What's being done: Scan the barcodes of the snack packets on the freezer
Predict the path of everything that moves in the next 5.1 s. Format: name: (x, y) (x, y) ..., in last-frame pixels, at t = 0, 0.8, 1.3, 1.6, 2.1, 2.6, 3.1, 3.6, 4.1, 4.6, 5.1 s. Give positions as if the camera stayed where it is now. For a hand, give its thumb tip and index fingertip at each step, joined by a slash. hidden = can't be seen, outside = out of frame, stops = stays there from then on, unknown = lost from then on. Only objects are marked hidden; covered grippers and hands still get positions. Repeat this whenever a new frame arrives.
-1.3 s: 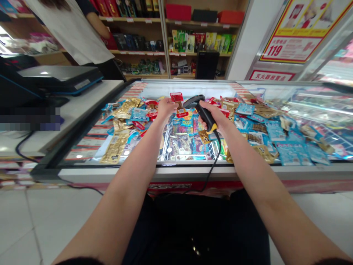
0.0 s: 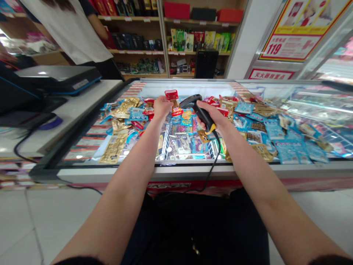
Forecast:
black and yellow barcode scanner: (200, 110) (201, 110) (201, 110) (203, 108) (204, 107) (210, 102) (211, 100) (211, 101) (207, 104) stops
red snack packet: (174, 102) (173, 102) (173, 102) (165, 100) (160, 106) (154, 113) stops
red snack packet: hidden hidden hidden hidden hidden (201, 115) (201, 113) (195, 111) (186, 109) (182, 109) (181, 109)
left hand: (174, 106)/(171, 100) (171, 105)/(169, 100) (170, 105)/(170, 100) (164, 101)/(163, 93) (159, 104)/(158, 102) (205, 120)/(204, 113) (214, 135)/(214, 121) (195, 112)/(193, 107) (188, 109)/(183, 108) (184, 111)/(181, 110) (182, 112)/(180, 110)
right hand: (196, 99)/(190, 110) (195, 99)/(190, 111) (196, 99)/(189, 110) (199, 96)/(190, 107) (202, 93)/(192, 104) (209, 86)/(198, 100) (211, 84)/(199, 98) (211, 85)/(199, 98) (206, 89)/(196, 101) stops

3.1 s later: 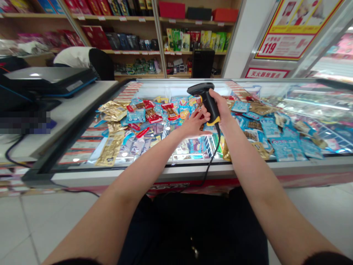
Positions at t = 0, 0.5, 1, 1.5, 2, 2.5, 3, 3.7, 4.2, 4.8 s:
black and yellow barcode scanner: (207, 100) (207, 101) (204, 104) (203, 105) (203, 106) (203, 105) (204, 103) (207, 102) (209, 101) (206, 103)
red snack packet: (197, 113) (192, 111) (183, 109) (179, 109) (178, 110) (176, 108) (166, 110) (153, 113) stops
left hand: (212, 135)/(211, 120) (192, 112)/(190, 107) (185, 109)/(180, 108) (181, 112)/(178, 110) (179, 112)/(177, 110) (176, 110)/(174, 109) unknown
right hand: (207, 84)/(195, 98) (207, 85)/(195, 98) (202, 89)/(192, 101) (201, 92)/(191, 103) (201, 91)/(192, 102) (203, 89)/(192, 103) (206, 87)/(194, 100) (208, 86)/(197, 98) (209, 85)/(198, 96) (206, 87)/(196, 98)

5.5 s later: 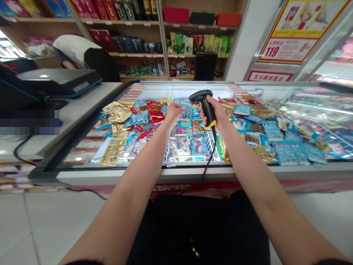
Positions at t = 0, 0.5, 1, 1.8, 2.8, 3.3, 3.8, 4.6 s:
blue snack packet: (186, 109) (187, 110) (185, 108) (167, 99) (166, 109) (166, 109) (166, 109) hidden
blue snack packet: hidden hidden hidden hidden (198, 120) (198, 118) (195, 114) (179, 102)
left hand: (187, 112)/(182, 109) (188, 114)/(183, 111) (182, 113)/(179, 108) (167, 102)/(159, 90) (205, 123)/(201, 119) (207, 124)/(200, 120) (194, 119)/(188, 116) (180, 104)/(174, 104)

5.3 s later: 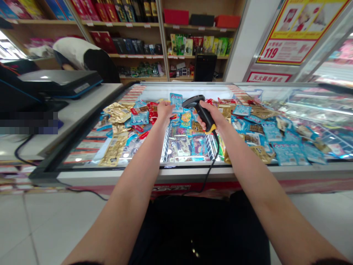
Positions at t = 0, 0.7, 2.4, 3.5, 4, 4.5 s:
blue snack packet: (176, 102) (166, 102) (169, 111) stops
blue snack packet: hidden hidden (188, 109) hidden hidden (174, 103)
left hand: (176, 107)/(171, 106) (166, 99)/(160, 91) (188, 111)/(185, 109) unknown
right hand: (199, 99)/(192, 110) (202, 96)/(193, 106) (205, 93)/(195, 103) (201, 97)/(192, 108) (198, 101)/(191, 111) (198, 100)/(191, 110)

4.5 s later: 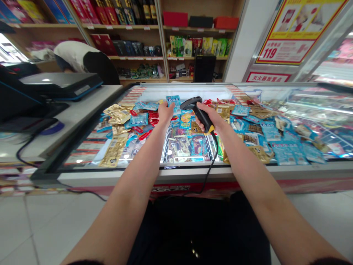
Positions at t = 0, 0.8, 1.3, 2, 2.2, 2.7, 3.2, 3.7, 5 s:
black and yellow barcode scanner: (200, 112) (212, 104) (213, 103) (205, 109) (203, 109) stops
blue snack packet: (173, 104) (158, 107) (149, 109) (149, 109) (149, 109) (149, 109) (149, 109) (149, 109) hidden
gold snack packet: (196, 127) (196, 127) (201, 126) (180, 108) (178, 107) (178, 108) (179, 108) (178, 108) (160, 99)
left hand: (174, 104)/(173, 107) (166, 104)/(161, 96) (201, 133)/(197, 123) (178, 106)/(174, 103) (175, 107)/(171, 103) (175, 108)/(171, 103) (175, 108)/(172, 103) (173, 109)/(170, 104) (157, 98)/(149, 90)
right hand: (196, 101)/(190, 111) (212, 88)/(200, 100) (214, 88)/(202, 99) (204, 95)/(196, 106) (202, 98)/(195, 107) stops

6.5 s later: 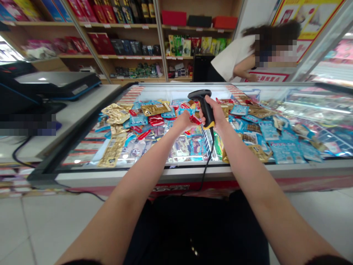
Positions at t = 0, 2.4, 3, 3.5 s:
black and yellow barcode scanner: (205, 106) (198, 113) (201, 109) (206, 105)
red snack packet: (192, 124) (171, 104) hidden hidden
left hand: (196, 126)/(190, 118) (173, 105)/(169, 99) (152, 98)/(142, 93) (170, 104)/(169, 97)
right hand: (205, 91)/(195, 102) (193, 104)/(190, 116) (199, 97)/(192, 107) (207, 91)/(197, 103)

